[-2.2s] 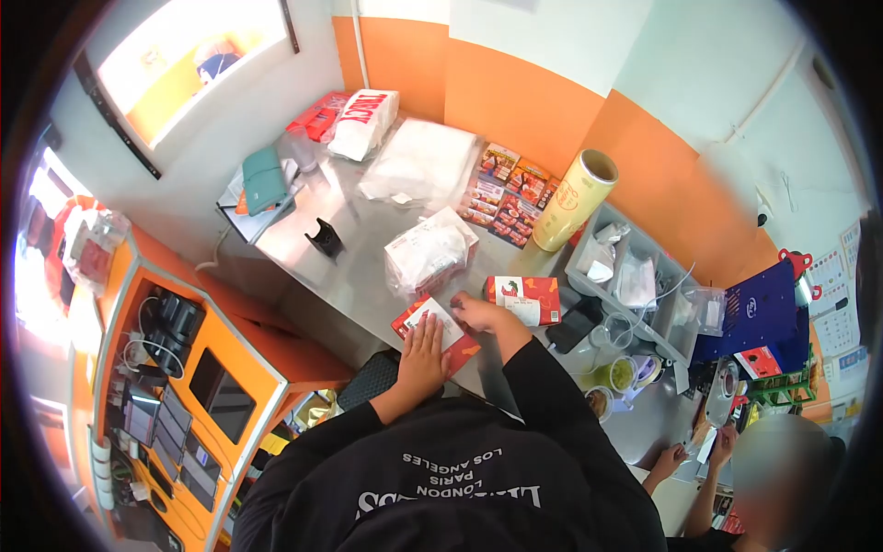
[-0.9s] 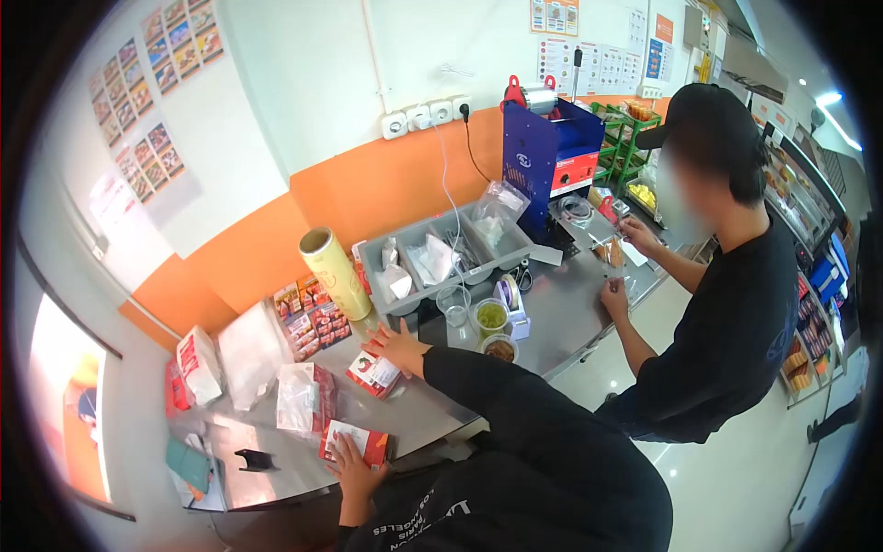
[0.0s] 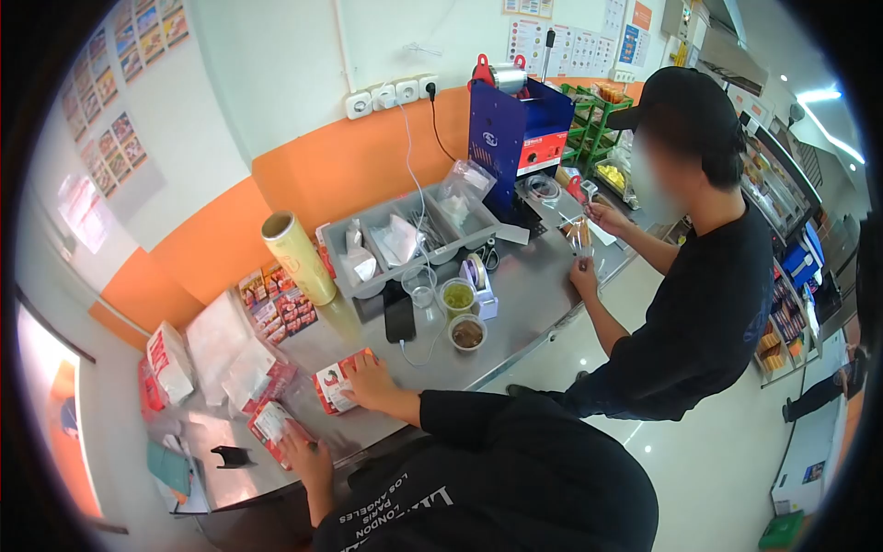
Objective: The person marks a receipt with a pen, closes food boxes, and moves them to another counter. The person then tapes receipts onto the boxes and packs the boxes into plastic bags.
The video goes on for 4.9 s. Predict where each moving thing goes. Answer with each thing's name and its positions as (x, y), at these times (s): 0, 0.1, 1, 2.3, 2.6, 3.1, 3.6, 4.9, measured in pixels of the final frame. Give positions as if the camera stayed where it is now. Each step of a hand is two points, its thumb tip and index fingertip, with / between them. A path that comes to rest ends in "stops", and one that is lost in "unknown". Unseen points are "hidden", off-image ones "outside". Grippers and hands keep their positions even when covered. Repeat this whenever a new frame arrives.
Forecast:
left hand: (316, 444)/(284, 423) (337, 424)/(313, 401) (342, 388)/(329, 372) unknown
right hand: (345, 398)/(343, 363) (347, 390)/(346, 364) (353, 375)/(342, 365) (483, 289)/(482, 295) (487, 301)/(486, 303) (497, 301)/(497, 302) (333, 344)/(320, 342) (328, 343)/(331, 335)

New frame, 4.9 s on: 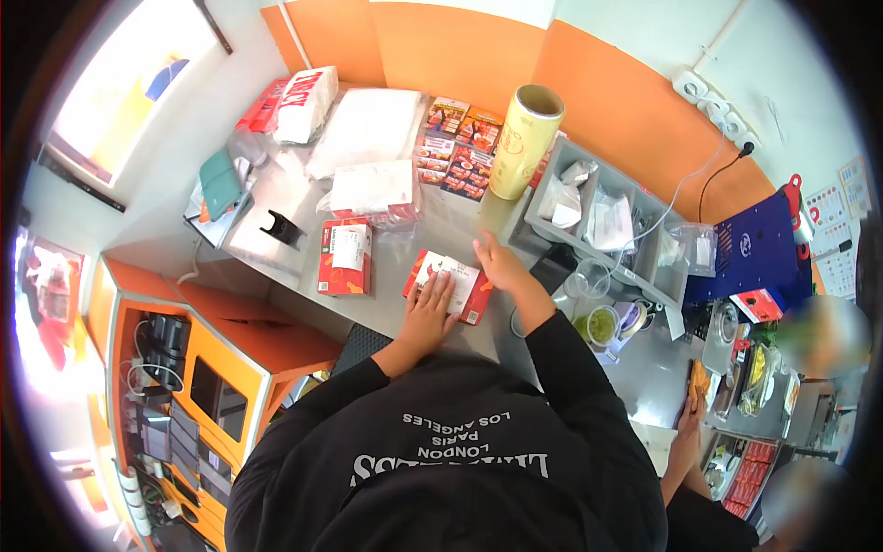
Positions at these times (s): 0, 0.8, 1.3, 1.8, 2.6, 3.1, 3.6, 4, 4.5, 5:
clear plastic bag: hidden hidden hidden hidden hidden hidden hidden (337, 131) (363, 137) (303, 98)
left hand: (454, 315)/(448, 279) (449, 311)/(437, 284) (451, 309)/(438, 282) (454, 308)/(437, 280) (455, 309)/(438, 284) (449, 309)/(429, 281) (433, 311)/(431, 285) (319, 164)/(320, 150) (355, 146)/(351, 148) (265, 62)/(271, 73)
right hand: (473, 244)/(480, 236) (617, 346)/(612, 347) (600, 361)/(599, 363) (471, 306)/(487, 294) (464, 294)/(483, 302) (461, 303)/(474, 302) (471, 305)/(483, 306) (446, 366)/(449, 361) (453, 331)/(450, 328) (435, 316)/(436, 302)

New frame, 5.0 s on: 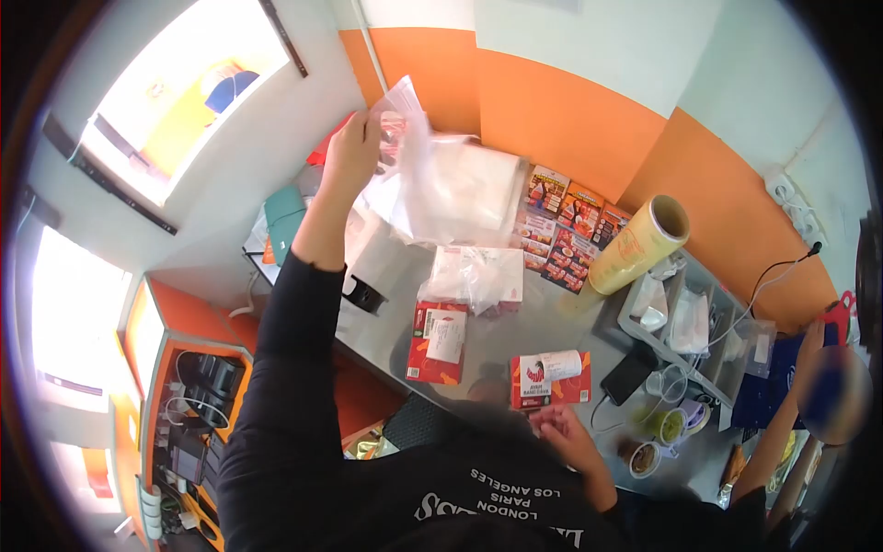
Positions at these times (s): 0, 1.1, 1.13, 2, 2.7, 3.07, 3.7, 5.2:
clear plastic bag: (421, 172) (503, 468) (497, 463) (541, 531) (518, 533) (501, 517) (467, 519) (495, 478)
black plastic stool: (417, 422) (417, 422) (417, 422) (432, 429) (387, 511) (348, 536) hidden hidden
left hand: (375, 117)/(379, 130) (446, 465)/(447, 462) (436, 462)/(439, 460) (417, 450)/(417, 453) (369, 536)/(375, 540) (393, 530)/(378, 525) (458, 518)/(460, 506) (492, 476)/(489, 462)
right hand: (539, 427)/(538, 411) (516, 485)/(506, 477) (531, 478)/(519, 474) outside outside (513, 532)/(522, 531) (472, 521)/(473, 516) (511, 475)/(522, 470)

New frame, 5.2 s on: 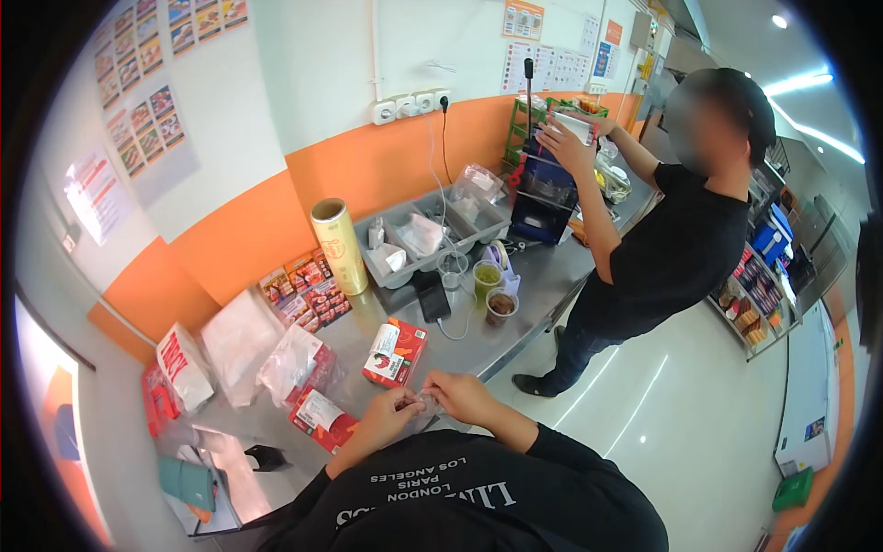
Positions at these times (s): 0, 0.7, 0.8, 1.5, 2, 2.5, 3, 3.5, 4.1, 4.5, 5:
clear plastic bag: (425, 406) (429, 380) (435, 373) (437, 381) (425, 390) (448, 383) (449, 376) (419, 355) (403, 361) (378, 392) (377, 432)
left hand: (424, 409)/(413, 408) (441, 409)/(421, 407) (440, 407)/(424, 405) (426, 394)/(422, 395) (392, 381)/(396, 382) (428, 394)/(424, 391) (399, 369)/(401, 375) (354, 355)/(350, 343) (336, 376)/(329, 360) (336, 386)/(330, 359) (338, 455)/(326, 448)
right hand: (426, 393)/(425, 383) (431, 393)/(428, 397) (439, 383)/(435, 387) (440, 396)/(439, 390) (461, 373)/(461, 371) (469, 372)/(464, 372) (485, 356)/(484, 349) (488, 339)/(488, 329) (458, 328)/(452, 324) (397, 374)/(388, 368) (403, 399)/(401, 392)

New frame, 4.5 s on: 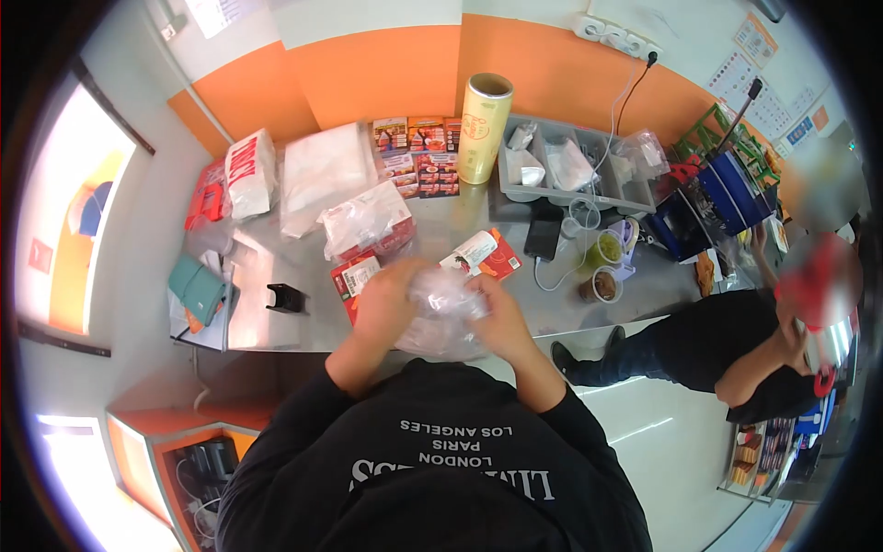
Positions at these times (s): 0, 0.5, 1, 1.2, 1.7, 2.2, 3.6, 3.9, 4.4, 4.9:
clear plastic bag: (444, 312) (414, 344) (414, 343) (404, 349) (411, 352) (417, 338) (414, 339) (416, 337) (424, 337) (423, 340)
small clear packet with white contents: hidden hidden hidden (566, 158) (562, 163) (512, 163) hidden hidden hidden hidden
left hand: (403, 281)/(414, 250) (360, 344)/(352, 330) (337, 345)/(340, 330) (342, 352)/(343, 344) (368, 365)/(370, 363) (374, 341)/(383, 334) (358, 332)/(365, 319) (360, 333)/(369, 320) (359, 340)/(365, 323) (357, 339)/(368, 327)
right hand: (475, 302)/(470, 291) (462, 326)/(464, 318) (484, 315)/(486, 305) (520, 218)/(528, 216) (544, 153)/(549, 155) (531, 194)/(530, 197) (452, 345)/(441, 344) (466, 340)/(453, 338) (461, 248)/(470, 214) (459, 219)/(454, 198)

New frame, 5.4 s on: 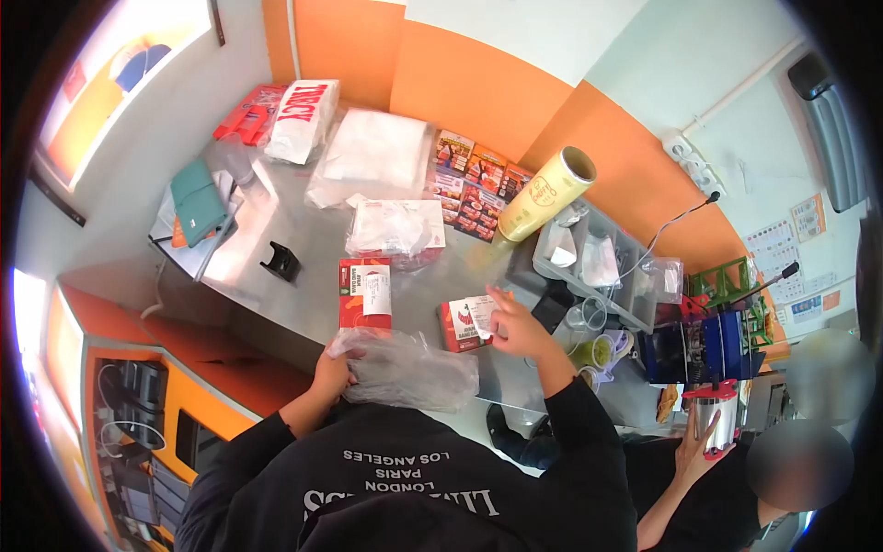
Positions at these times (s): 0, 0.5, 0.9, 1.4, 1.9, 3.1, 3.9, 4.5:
red food box with rooster logo and receipt: (477, 320) (473, 318) (507, 308) (462, 340) (464, 343) (478, 342) (484, 293) (484, 293)
clear plastic bag: (407, 370) (402, 366) (431, 365) (446, 363) (463, 350) (496, 340) (509, 278) (509, 278)
left hand: (342, 344)/(355, 335) (346, 341)/(361, 333) (379, 333)/(394, 326) (440, 307)/(450, 303) (436, 327)/(433, 317) (467, 275)/(463, 267) (377, 244)/(391, 206) (270, 441)/(263, 428)
right hand: (492, 332)/(498, 326) (482, 344)/(478, 315) (508, 342)/(521, 312) (479, 381)/(500, 353) (463, 374)/(475, 343) (598, 351)/(605, 350) (582, 284)/(607, 264) (357, 346)/(345, 338)

